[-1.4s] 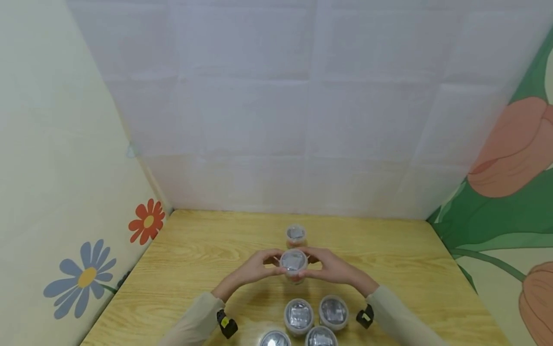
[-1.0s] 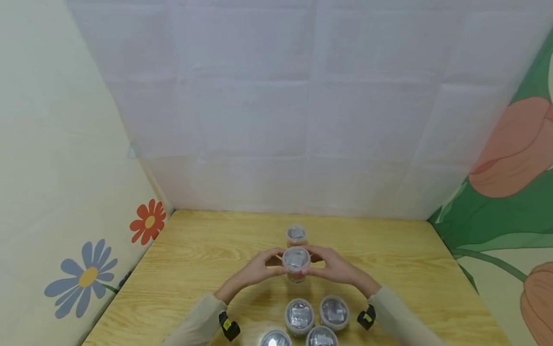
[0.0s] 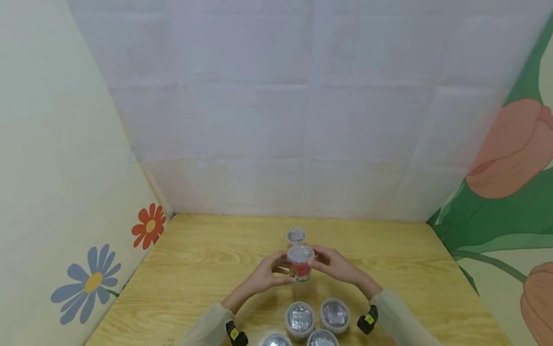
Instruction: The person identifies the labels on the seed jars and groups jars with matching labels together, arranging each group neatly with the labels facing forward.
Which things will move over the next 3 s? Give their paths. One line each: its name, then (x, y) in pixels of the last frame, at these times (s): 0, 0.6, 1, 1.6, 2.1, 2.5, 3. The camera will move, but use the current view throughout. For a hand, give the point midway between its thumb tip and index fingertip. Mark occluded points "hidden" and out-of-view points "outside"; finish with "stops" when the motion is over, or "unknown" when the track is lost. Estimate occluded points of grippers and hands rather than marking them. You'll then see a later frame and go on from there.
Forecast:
left hand: (287, 266) (286, 263) (286, 261) (287, 259) (290, 256) stops

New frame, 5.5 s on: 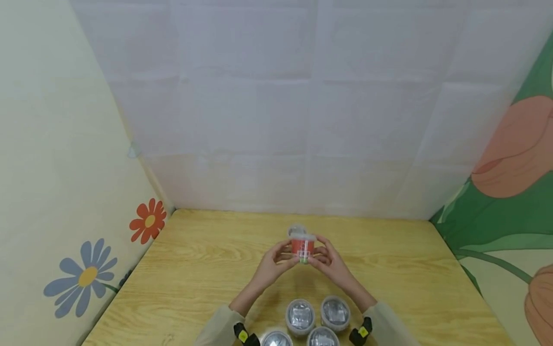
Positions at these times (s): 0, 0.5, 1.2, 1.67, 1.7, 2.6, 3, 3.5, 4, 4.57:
seed jar with red label: (302, 248) (301, 249) (302, 250) (302, 251) (302, 251) (307, 247) (309, 244) (312, 242) (316, 241) (319, 239)
left hand: (286, 249) (285, 251) (285, 250) (283, 245) (284, 245) (291, 239) (294, 238) (296, 237) (300, 236) (303, 235)
right hand: (303, 247) (303, 248) (303, 248) (302, 248) (302, 248) (306, 241) (308, 239) (310, 238) (313, 237) (315, 236)

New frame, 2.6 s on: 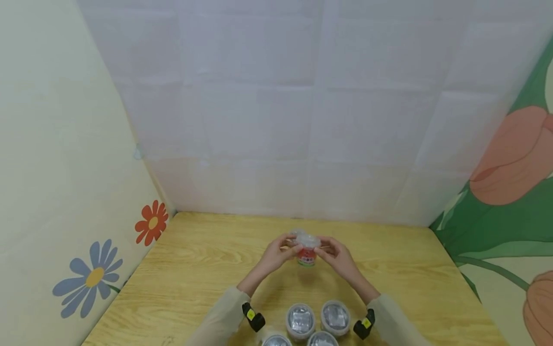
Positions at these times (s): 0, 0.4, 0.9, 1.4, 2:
seed jar with red label: (307, 250) (309, 248) (312, 245) (316, 244) (318, 242)
left hand: (291, 242) (294, 241) (296, 240) (300, 240) (303, 239)

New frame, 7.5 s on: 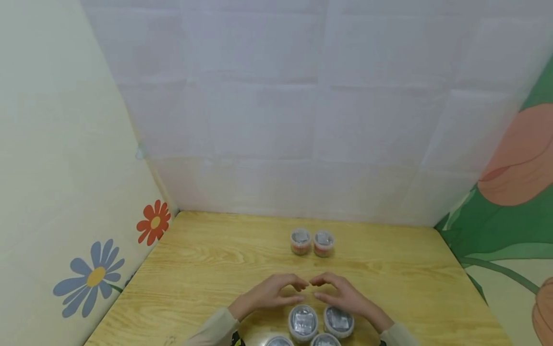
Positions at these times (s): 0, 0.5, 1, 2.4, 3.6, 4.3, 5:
seed jar with teal label: (302, 323) (302, 323) (302, 323) (303, 320) (304, 300) (307, 294) (308, 286)
left hand: (295, 292) (292, 298) (292, 307) (290, 318) (292, 294) (293, 288) (295, 277)
right hand: (304, 289) (304, 295) (302, 305) (302, 316) (301, 297) (303, 288) (304, 279)

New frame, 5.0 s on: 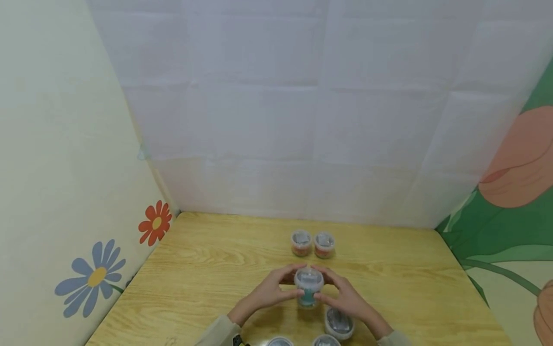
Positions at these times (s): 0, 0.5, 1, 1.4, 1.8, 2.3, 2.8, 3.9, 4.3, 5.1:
seed jar with teal label: (308, 287) (310, 278) (310, 277) (308, 274) (309, 271) (309, 270) (307, 265) stops
left hand: (295, 277) (294, 275) (295, 274) (294, 270) (294, 267) (294, 266) (293, 262) stops
right hand: (304, 280) (306, 271) (307, 271) (307, 271) (307, 269) (307, 269) (307, 265) stops

